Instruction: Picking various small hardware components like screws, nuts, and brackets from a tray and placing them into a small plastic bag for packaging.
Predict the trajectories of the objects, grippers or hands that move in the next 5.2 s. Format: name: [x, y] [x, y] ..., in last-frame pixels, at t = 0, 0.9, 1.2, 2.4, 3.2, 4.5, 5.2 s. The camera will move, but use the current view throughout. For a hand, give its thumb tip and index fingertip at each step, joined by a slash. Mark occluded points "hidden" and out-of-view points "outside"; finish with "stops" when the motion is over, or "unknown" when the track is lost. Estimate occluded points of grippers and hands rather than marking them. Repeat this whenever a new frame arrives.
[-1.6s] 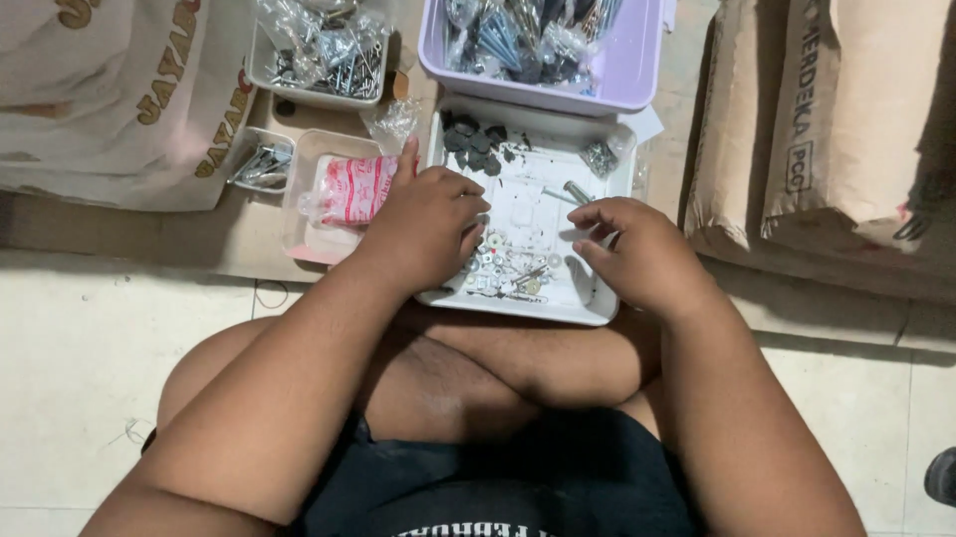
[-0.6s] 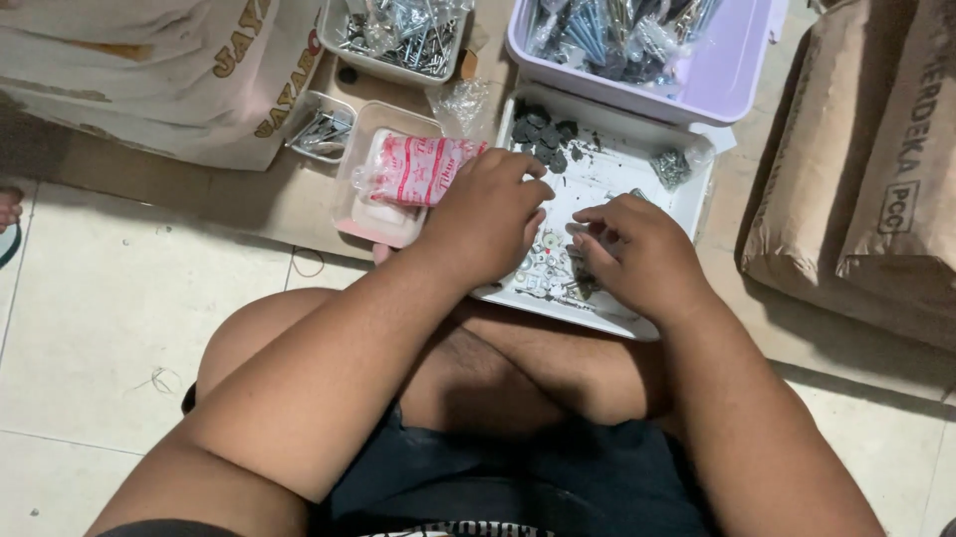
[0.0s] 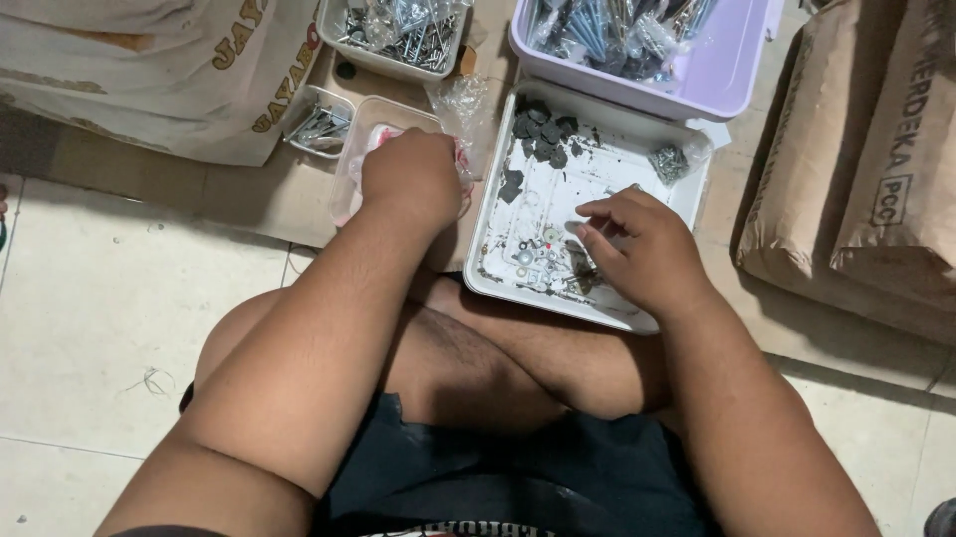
pink printed pack of plastic bags: [382, 149] [364, 150] [438, 163] [472, 149] [513, 149] [509, 129] [589, 139]
small clear plastic bag: hidden hidden hidden [500, 157] [626, 148] [691, 222] [647, 174]
left hand: [446, 178]/[447, 170] [427, 162]/[431, 168] [427, 161]/[432, 166] [466, 183]/[477, 171] [477, 162]/[468, 156] [448, 142]/[437, 126] [534, 153]/[534, 142]
right hand: [589, 230]/[582, 213] [481, 218]/[476, 189] [465, 194]/[460, 160] [515, 147]/[530, 160] [773, 162]/[785, 184] [776, 177]/[755, 195] [755, 169]/[748, 175]

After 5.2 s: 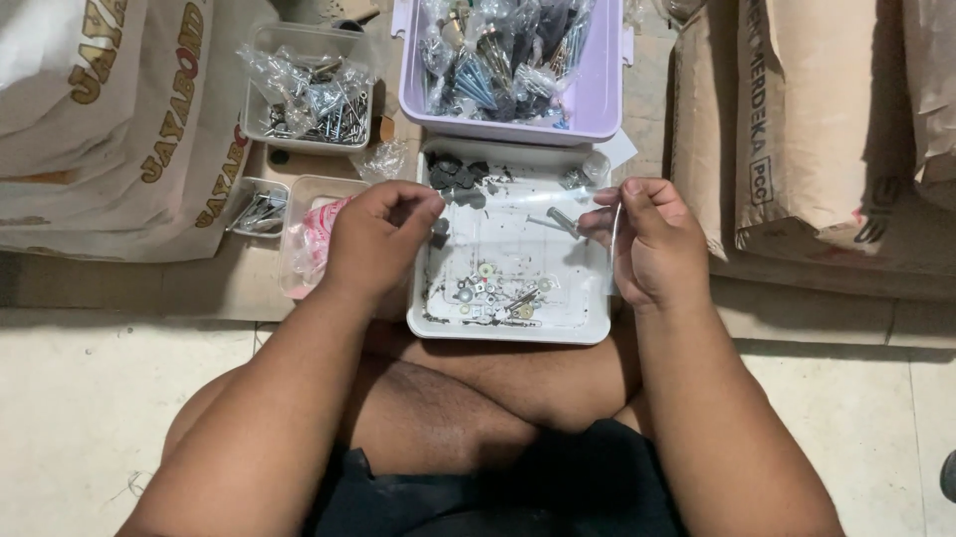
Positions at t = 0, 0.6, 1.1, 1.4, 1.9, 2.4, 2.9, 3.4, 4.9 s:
small clear plastic bag: [545, 204] [489, 215] [489, 241] [491, 240] [499, 241] [497, 241] [501, 240] [512, 253] [480, 249]
left hand: [433, 208]/[432, 197] [421, 199]/[391, 190] [513, 281]/[496, 252] [497, 278]/[498, 253] [485, 265]/[491, 254] [497, 283]/[488, 256] [498, 274]/[498, 262] [514, 299]/[500, 271] [450, 233]/[443, 219]
right hand: [635, 183]/[633, 188] [556, 242]/[557, 237] [514, 257]/[527, 274] [501, 266]/[511, 267] [504, 278]/[519, 279] [513, 265]/[508, 259] [517, 282]/[521, 275] [540, 254]/[536, 241] [500, 287]/[498, 271]

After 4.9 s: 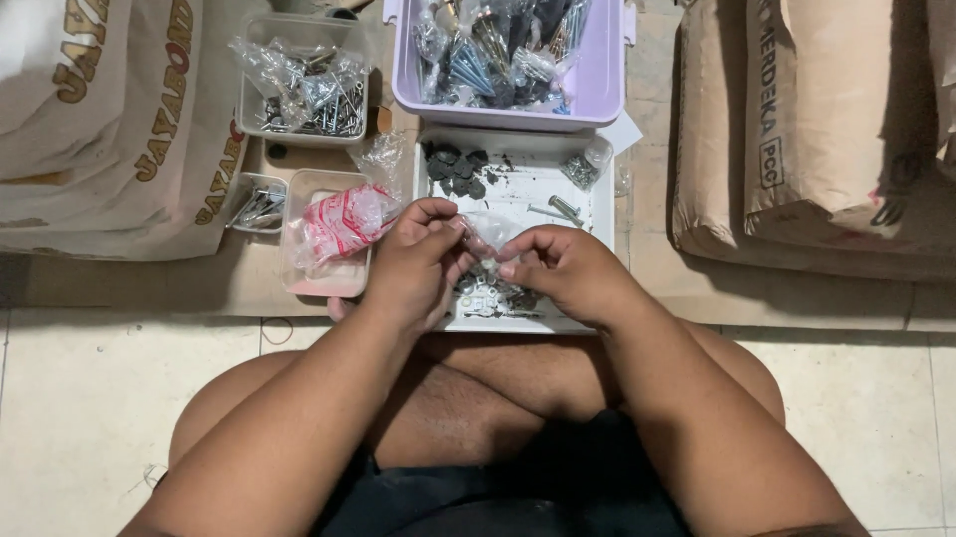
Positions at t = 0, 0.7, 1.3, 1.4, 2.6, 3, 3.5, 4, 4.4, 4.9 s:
small clear plastic bag: [485, 239] [500, 232] [503, 232] [501, 228] [494, 212] [495, 213] [500, 213] [501, 212] [498, 212] [490, 198]
left hand: [455, 223]/[447, 209] [476, 252]/[470, 225] [463, 256]/[470, 252] [463, 256]/[466, 247] [459, 227]/[460, 234] [453, 232]/[473, 212] [457, 231]/[461, 242] [454, 231]/[458, 229] [462, 218]/[452, 248] [456, 233]/[454, 232]
right hand: [507, 277]/[505, 260] [511, 262]/[524, 222] [542, 237]/[543, 242] [545, 233]/[549, 234] [519, 231]/[540, 230] [527, 223]/[530, 224] [542, 219]/[530, 206] [551, 234]/[545, 244] [528, 228]/[545, 270] [522, 230]/[526, 231]

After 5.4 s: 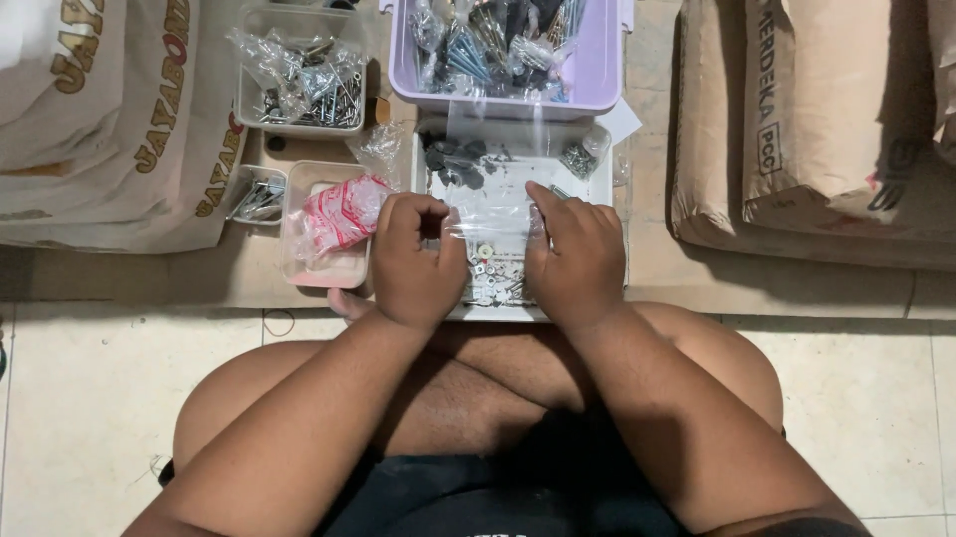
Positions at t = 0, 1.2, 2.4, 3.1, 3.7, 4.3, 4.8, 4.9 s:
small clear plastic bag: [493, 191] [493, 204] [503, 210] [500, 204] [501, 206] [500, 218] [507, 205] [510, 210]
left hand: [442, 219]/[445, 213] [444, 234]/[439, 183] [464, 229]/[434, 190] [461, 232]/[438, 176] [480, 241]/[461, 176] [462, 219]/[441, 173] [483, 247]/[483, 224] [486, 248]/[485, 225]
right hand: [543, 216]/[528, 185] [541, 221]/[554, 168] [530, 219]/[555, 210] [531, 227]/[536, 181] [532, 228]/[530, 211] [544, 239]/[551, 164] [533, 244]/[541, 195] [512, 260]/[529, 192]

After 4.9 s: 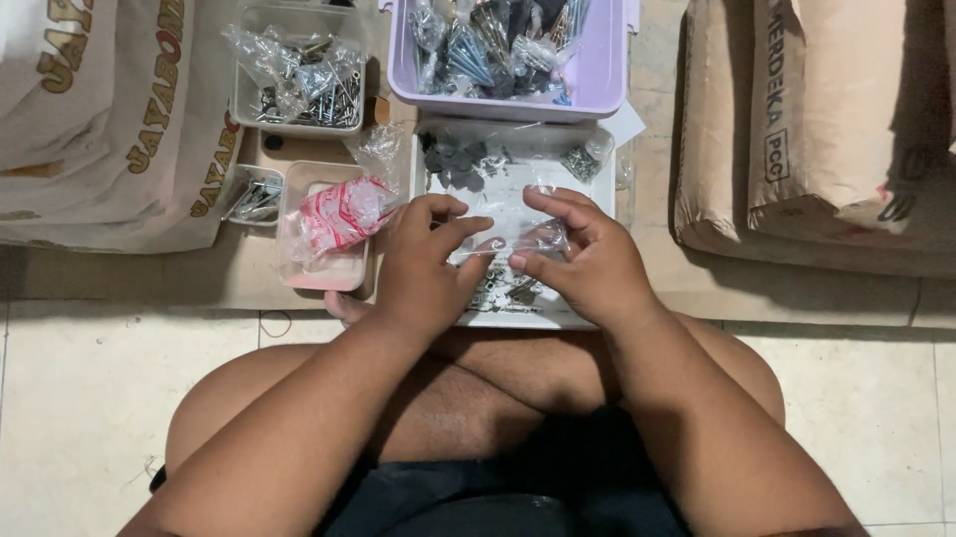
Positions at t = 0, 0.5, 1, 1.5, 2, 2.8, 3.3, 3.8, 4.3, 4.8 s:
small clear plastic bag: [514, 212] [511, 209] [508, 209] [502, 222] [499, 236] [487, 241] [504, 246] [494, 224] stops
left hand: [489, 250]/[488, 227] [481, 239]/[490, 227] [463, 223]/[453, 226] [464, 222]/[481, 215] [492, 248]/[454, 237] [454, 244]/[453, 249] [479, 243]/[470, 247] [454, 238]/[441, 235] [466, 226]/[442, 223] [452, 236]/[439, 241]
right hand: [515, 263]/[533, 194] [536, 233]/[535, 216] [541, 233]/[549, 231] [540, 218]/[530, 205] [537, 225]/[530, 235] [507, 230]/[529, 239] [541, 209]/[555, 236] [519, 215]/[545, 230] [552, 222]/[543, 228] [550, 217]/[541, 208]

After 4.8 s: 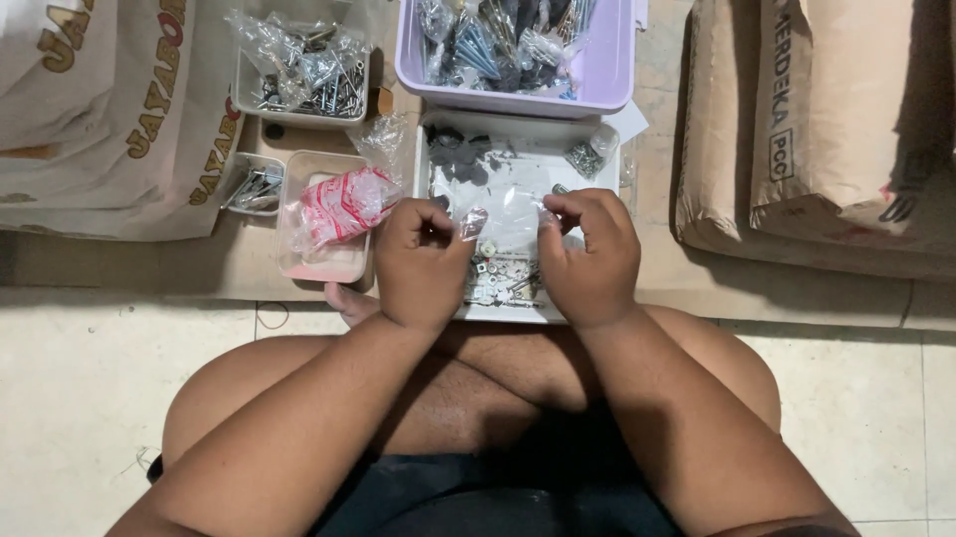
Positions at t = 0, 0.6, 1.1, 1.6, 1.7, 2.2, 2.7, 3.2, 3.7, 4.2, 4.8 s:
small clear plastic bag: [506, 216] [517, 210] [511, 217] [506, 225] [503, 226] [523, 244] [503, 235] [506, 235] [498, 252] [505, 228] [492, 228]
left hand: [458, 231]/[446, 236] [479, 225]/[475, 206] [467, 210]/[477, 205] [475, 226]/[460, 217] [465, 230]/[454, 220] [490, 260]/[479, 257] [458, 216]/[455, 237] [471, 226]/[459, 261] [483, 226]/[466, 256] [475, 233]/[449, 213] [468, 224]/[435, 213]
right hand: [557, 214]/[550, 205] [557, 203]/[560, 185] [551, 197]/[550, 188] [547, 224]/[543, 239] [524, 242]/[541, 250] [537, 212]/[551, 217] [545, 206]/[561, 229] [551, 202]/[561, 248] [505, 220]/[518, 206] [545, 212]/[553, 218] [516, 225]/[532, 222]

